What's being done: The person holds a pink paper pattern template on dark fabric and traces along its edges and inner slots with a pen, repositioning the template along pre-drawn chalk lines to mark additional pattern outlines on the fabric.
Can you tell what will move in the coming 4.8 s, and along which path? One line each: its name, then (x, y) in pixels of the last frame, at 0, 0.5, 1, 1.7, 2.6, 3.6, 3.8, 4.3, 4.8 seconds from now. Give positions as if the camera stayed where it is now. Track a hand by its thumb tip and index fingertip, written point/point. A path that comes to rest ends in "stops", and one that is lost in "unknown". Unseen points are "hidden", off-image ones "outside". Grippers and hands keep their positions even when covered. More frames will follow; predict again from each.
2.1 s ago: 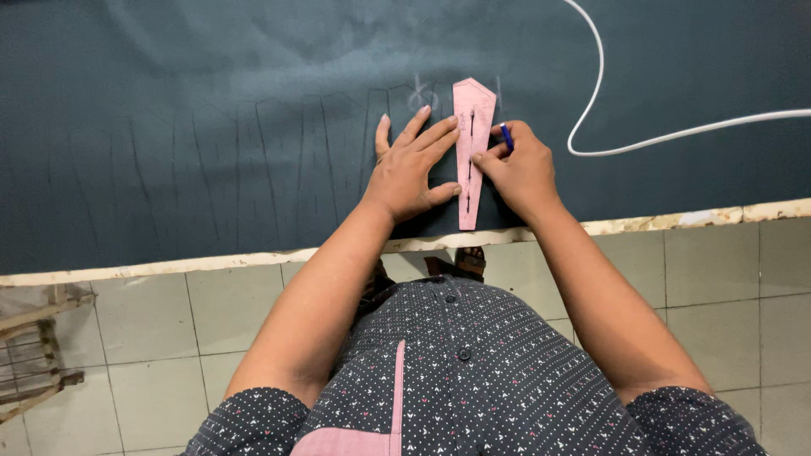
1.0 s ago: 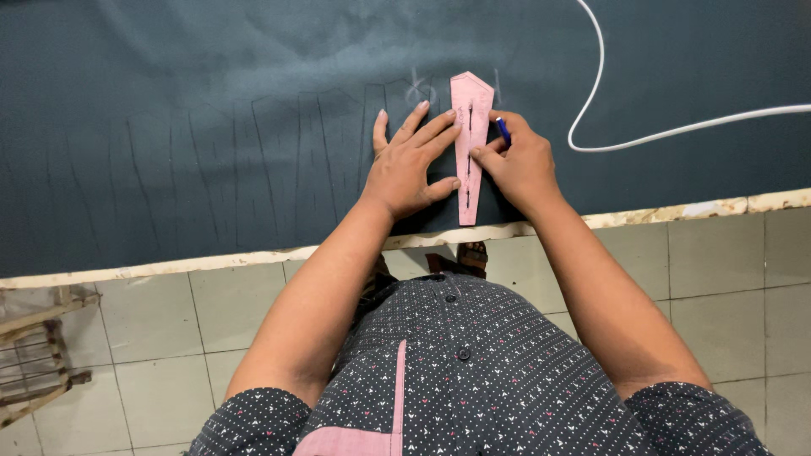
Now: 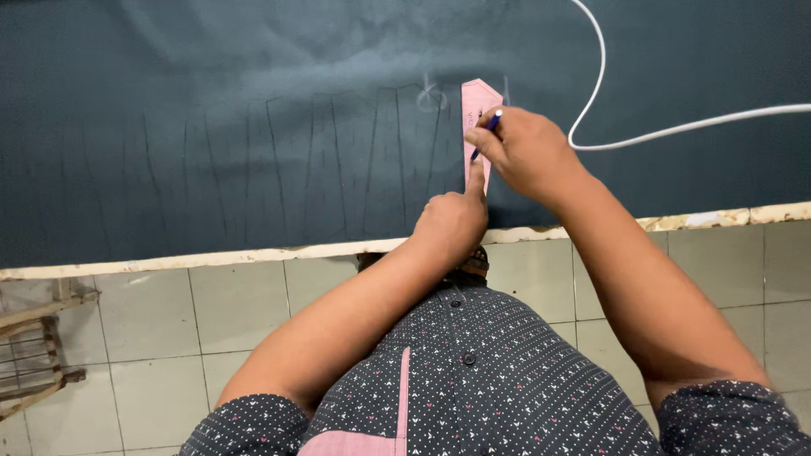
blue pen: (487, 133) (478, 99) (503, 56) (533, 103) (519, 211) (492, 191) (505, 171) (508, 129) (510, 137)
left hand: (480, 201)/(472, 160) (477, 198)/(476, 178) (478, 190)/(479, 168) (470, 199)/(476, 177) (469, 207)/(476, 155) (447, 168)/(471, 158) (459, 187)/(465, 149) stops
right hand: (471, 132)/(482, 131) (461, 99)/(476, 99) (488, 53)/(498, 53) (521, 100)/(527, 99) (511, 208)/(515, 204) (481, 193)/(486, 185) (495, 165)/(499, 161) (500, 132)/(504, 123) (500, 134)/(505, 132)

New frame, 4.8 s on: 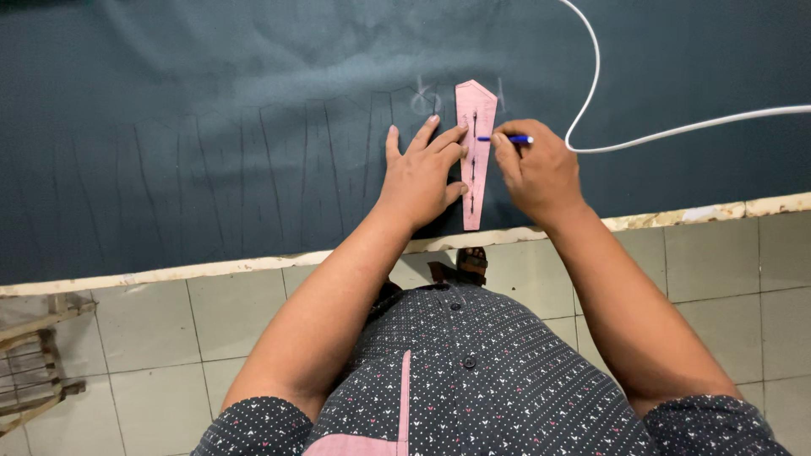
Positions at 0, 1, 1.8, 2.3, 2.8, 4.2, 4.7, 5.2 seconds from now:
pink paper pattern template: (474, 151) (475, 150) (499, 154) (491, 200) (507, 155) stops
blue pen: (506, 139) (499, 220) (522, 216) (547, 217) (543, 174) (537, 175) stops
left hand: (460, 191)/(462, 153) (459, 191)/(460, 156) (461, 197)/(465, 183) (469, 186)/(480, 179) (482, 191)/(491, 152) (483, 198)/(491, 155) (484, 198)/(491, 156) (485, 197)/(500, 174)
right hand: (496, 137)/(501, 134) (489, 220)/(495, 214) (516, 197)/(497, 200) (523, 213)/(513, 216) (520, 184)/(526, 187) (516, 187)/(527, 180) stops

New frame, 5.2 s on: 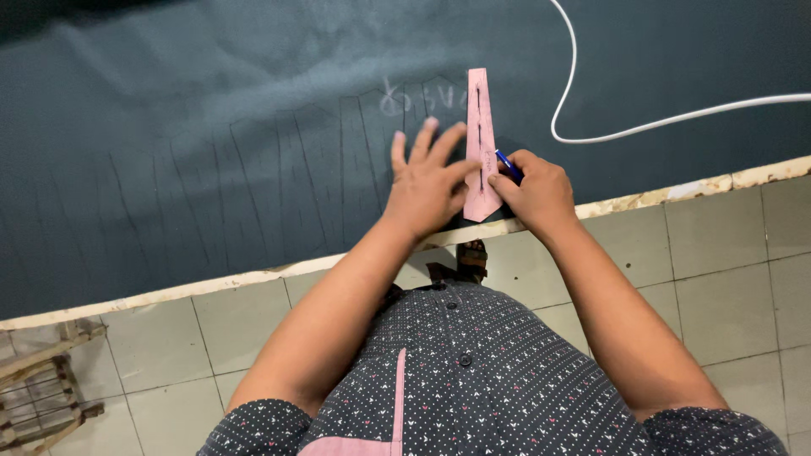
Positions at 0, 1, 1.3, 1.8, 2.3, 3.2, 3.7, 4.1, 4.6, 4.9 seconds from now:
blue pen: (508, 165) (488, 90) (492, 57) (515, 71) (537, 221) (505, 245) (502, 208) (510, 198) (517, 156) (514, 162)
left hand: (462, 189)/(475, 165) (482, 198)/(481, 176) (476, 196)/(477, 180) (472, 199)/(475, 184) (472, 218)/(478, 171) (467, 184)/(477, 170) (468, 179)/(473, 168) (467, 193)/(467, 168) stops
right hand: (492, 178)/(506, 169) (474, 91)/(485, 86) (478, 54)/(488, 52) (504, 69)/(512, 66) (529, 219)/(533, 214) (497, 248)/(500, 239) (492, 208)/(497, 200) (501, 197)/(506, 189) (510, 160)/(513, 148) (500, 157)/(504, 148)

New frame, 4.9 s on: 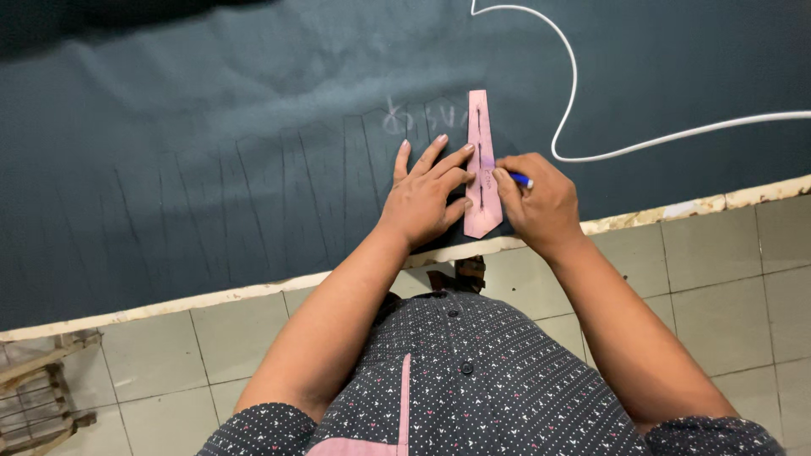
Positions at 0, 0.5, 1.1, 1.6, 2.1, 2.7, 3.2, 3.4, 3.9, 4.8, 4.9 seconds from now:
pink paper pattern template: (482, 167) (482, 167) (467, 164) (429, 161) (435, 198) (444, 152) stops
blue pen: (511, 176) (511, 170) (490, 131) (477, 153) (469, 208) (477, 160) stops
left hand: (466, 206)/(469, 181) (467, 205)/(470, 180) (478, 213)/(458, 170) (426, 219)/(412, 192) (388, 220)/(395, 207) (429, 191)/(429, 149) (432, 197)/(428, 146) (432, 195)/(427, 144) (433, 195)/(428, 148) (433, 201)/(435, 157) (435, 204)/(434, 156)
right hand: (497, 171)/(501, 162) (502, 167)/(507, 161) (481, 131)/(485, 127) (472, 163)/(466, 158) (451, 188)/(440, 207) (456, 177)/(462, 176) (453, 184)/(463, 182) (452, 184)/(462, 182) (452, 183)/(463, 180) stops

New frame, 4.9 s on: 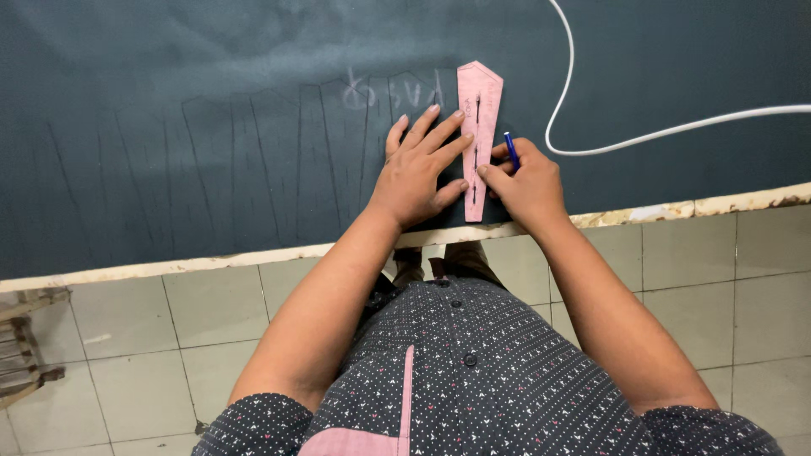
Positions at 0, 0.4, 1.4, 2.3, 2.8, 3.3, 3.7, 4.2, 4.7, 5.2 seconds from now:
blue pen: (512, 151) (507, 141) (486, 53) (529, 87) (506, 242) (512, 248) (498, 240) (516, 198) (497, 220) (510, 173)
left hand: (464, 188)/(469, 138) (466, 193)/(470, 136) (487, 187)/(480, 169) (462, 190)/(469, 172) (460, 198)/(470, 171) (465, 201)/(477, 160) (462, 173)/(477, 158) (465, 179)/(465, 160) (463, 180)/(463, 161) (460, 185)/(463, 162)
right hand: (482, 169)/(493, 159) (492, 145)/(498, 135) (466, 53)/(479, 51) (513, 82)/(521, 84) (490, 243)/(499, 236) (497, 250)/(505, 244) (482, 243)/(489, 234) (504, 195)/(508, 194) (482, 225)/(488, 215) (498, 177)/(503, 165)

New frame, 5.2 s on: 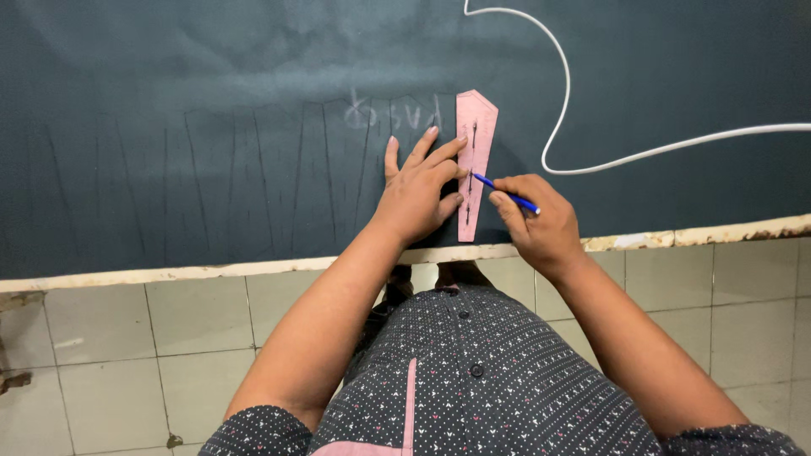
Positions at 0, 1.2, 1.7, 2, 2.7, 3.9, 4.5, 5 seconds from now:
pink paper pattern template: (473, 161) (466, 162) (455, 153) (470, 186) (478, 170) stops
blue pen: (507, 193) (521, 154) (484, 161) (534, 181) (509, 153) (502, 160) stops
left hand: (457, 202)/(461, 181) (452, 200)/(452, 155) (431, 189)/(436, 144) (419, 181)/(431, 146) (455, 206)/(464, 155) (450, 207)/(458, 159) stops
right hand: (496, 196)/(500, 185) (504, 162)/(499, 165) (465, 168)/(468, 170) (506, 182)/(498, 182) (487, 176)/(501, 155) (477, 183)/(498, 158) (478, 184)/(495, 158) (476, 185)/(494, 170)

